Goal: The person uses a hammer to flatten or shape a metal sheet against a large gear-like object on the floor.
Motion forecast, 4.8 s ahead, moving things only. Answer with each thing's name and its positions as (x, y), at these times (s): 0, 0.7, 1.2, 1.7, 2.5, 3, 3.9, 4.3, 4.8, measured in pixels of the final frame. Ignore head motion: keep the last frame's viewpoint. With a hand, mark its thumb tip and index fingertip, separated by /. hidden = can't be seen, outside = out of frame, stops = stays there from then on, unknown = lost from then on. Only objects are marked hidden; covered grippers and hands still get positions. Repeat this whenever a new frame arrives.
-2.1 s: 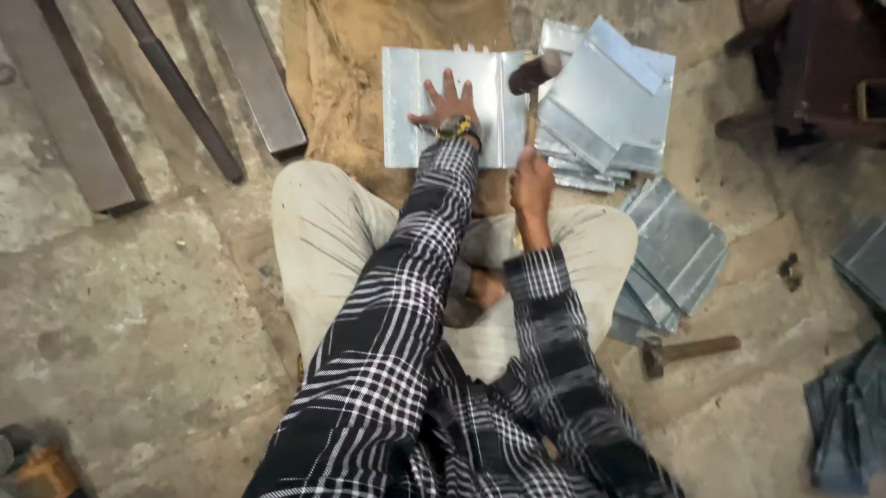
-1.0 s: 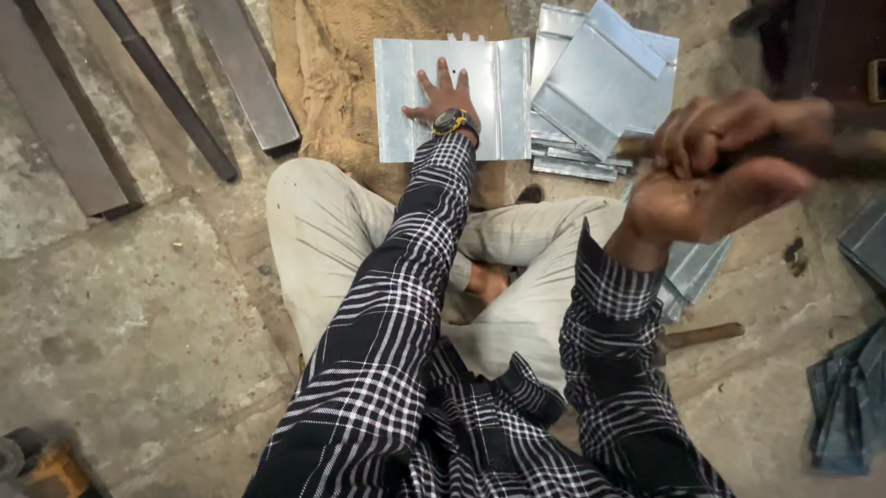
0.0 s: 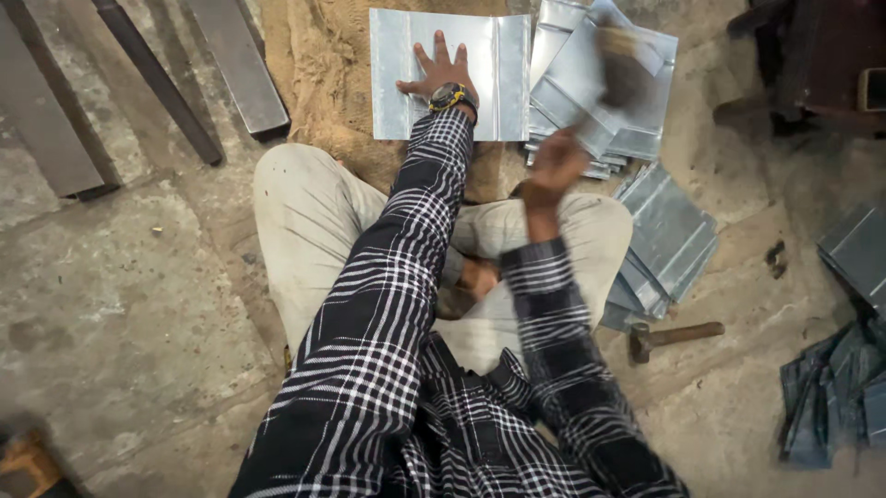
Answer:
wooden-handled hammer: (606, 94) (724, 167) (709, 109) (521, 89) (512, 102) (805, 152) (622, 132) (638, 94) (534, 105)
galvanized metal sheet with a small hole: (450, 76) (448, 66) (449, 61) (446, 53) (446, 54) (448, 49) stops
left hand: (467, 89)/(458, 41) (471, 96)/(459, 27) (466, 56)/(461, 18) (462, 61)/(461, 23) (456, 69)/(453, 46) (454, 59)/(452, 34) (451, 60)/(455, 29) (448, 63)/(454, 28) (462, 71)/(456, 25)
right hand: (560, 121)/(547, 138) (635, 163)/(612, 143) (661, 153)/(655, 157) (516, 139)/(519, 156) (522, 136)/(518, 157) (696, 173)/(671, 148) (576, 155)/(560, 147) (606, 166)/(588, 173) (528, 165)/(517, 185)

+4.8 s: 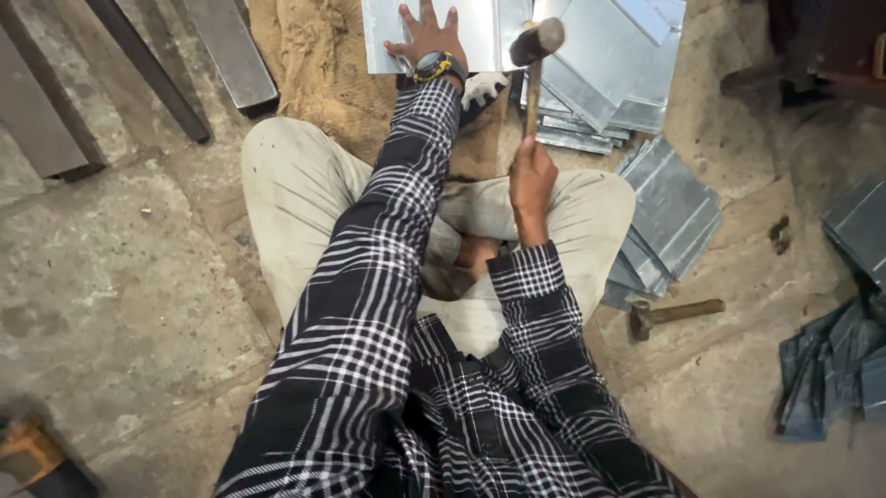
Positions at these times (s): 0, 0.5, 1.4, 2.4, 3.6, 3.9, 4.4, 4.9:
wooden-handled hammer: (534, 76) (640, 48) (511, 75) (508, 71) (564, 49) (508, 75) (513, 79) (526, 57)
galvanized metal sheet with a small hole: (447, 17) (447, 17) (442, 13) (431, 17) (439, 32) stops
left hand: (458, 42)/outside (412, 27)/(359, 1) (414, 36)/(362, 16) (407, 53)/(353, 25) (413, 72)/(352, 39) stops
right hand: (528, 140)/(516, 161) (605, 125)/(576, 131) (521, 120)/(511, 141) (510, 128)/(501, 146) (548, 132)/(528, 147) (520, 120)/(514, 142) (522, 123)/(511, 144) (519, 98)/(537, 64)

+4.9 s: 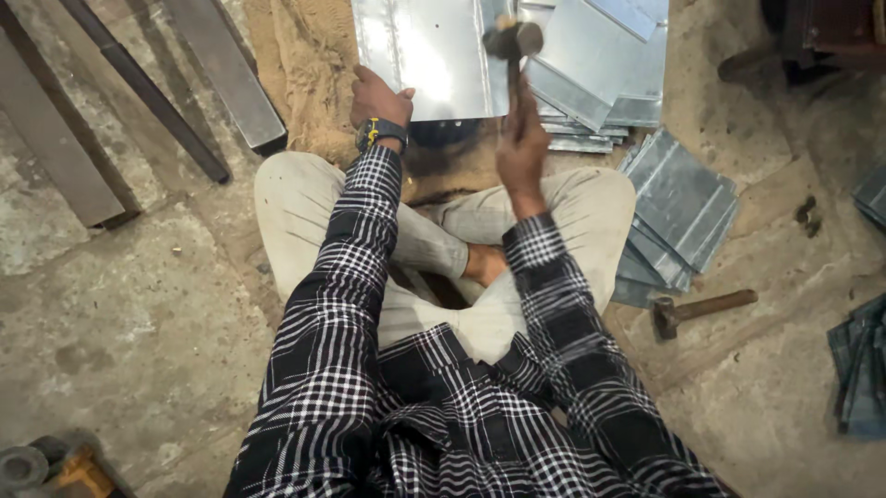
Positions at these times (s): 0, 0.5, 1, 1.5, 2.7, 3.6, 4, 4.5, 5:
wooden-handled hammer: (514, 69) (533, 62) (511, 103) (579, 56) (504, 98) (509, 72) (510, 74) (502, 59) (539, 40)
galvanized metal sheet with a small hole: (432, 58) (436, 62) (438, 61) (439, 77) (437, 88) (439, 108) (441, 113) (442, 120) (444, 120)
left hand: (411, 94)/(352, 68) (411, 97)/(352, 71) (417, 94)/(357, 68) (414, 117)/(357, 91) (412, 127)/(358, 100) (412, 147)/(359, 122) (414, 153)/(358, 128) (411, 160)/(358, 130) (411, 160)/(360, 129)
right hand: (512, 108)/(525, 74) (524, 100)/(539, 71) (510, 128)/(517, 92) (550, 105)/(578, 71) (506, 136)/(510, 94) (510, 111)/(518, 79) (512, 110)/(518, 82) (502, 96)/(507, 68) (527, 92)/(541, 63)

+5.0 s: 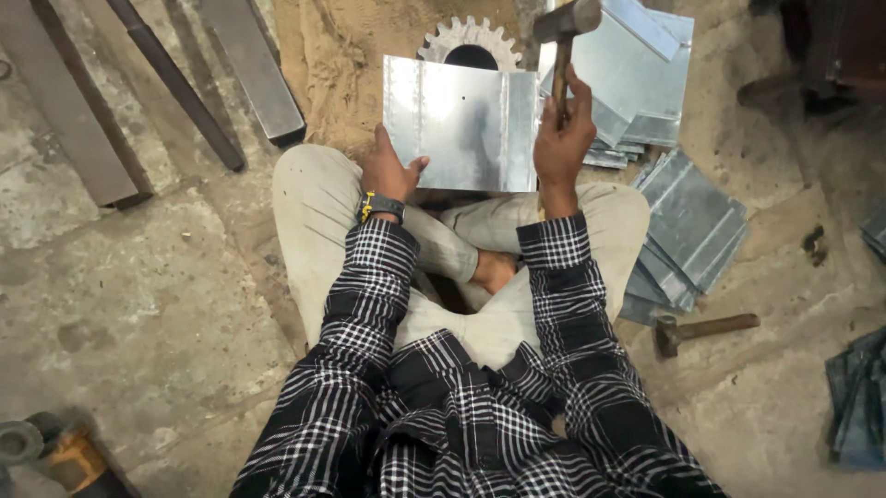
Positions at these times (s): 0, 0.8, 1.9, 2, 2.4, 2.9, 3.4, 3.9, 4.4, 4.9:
wooden-handled hammer: (563, 53) (613, 118) (608, 118) (597, 115) (556, 108) (523, 107) (611, 55) (569, 40) (551, 68) (536, 85)
galvanized metal sheet with a small hole: (461, 125) (466, 133) (462, 90) (458, 87) (456, 89) (452, 116) (452, 124) (454, 122) (455, 115) (453, 112)
left hand: (425, 161)/(377, 127) (432, 131)/(416, 110) (393, 122)/(409, 95) (385, 118)/(391, 89) (427, 117)/(404, 93) (420, 123)/(388, 109) (418, 129)/(386, 120) (421, 124)/(392, 119) (420, 112)/(387, 110) (420, 111)/(386, 111)
right hand: (547, 103)/(564, 75) (596, 142)/(613, 127) (590, 142)/(607, 128) (581, 140)/(597, 123) (547, 142)/(562, 118) (519, 142)/(528, 116) (580, 94)/(616, 65) (564, 70)/(577, 40) (542, 114)/(555, 90) (545, 106)/(557, 81)

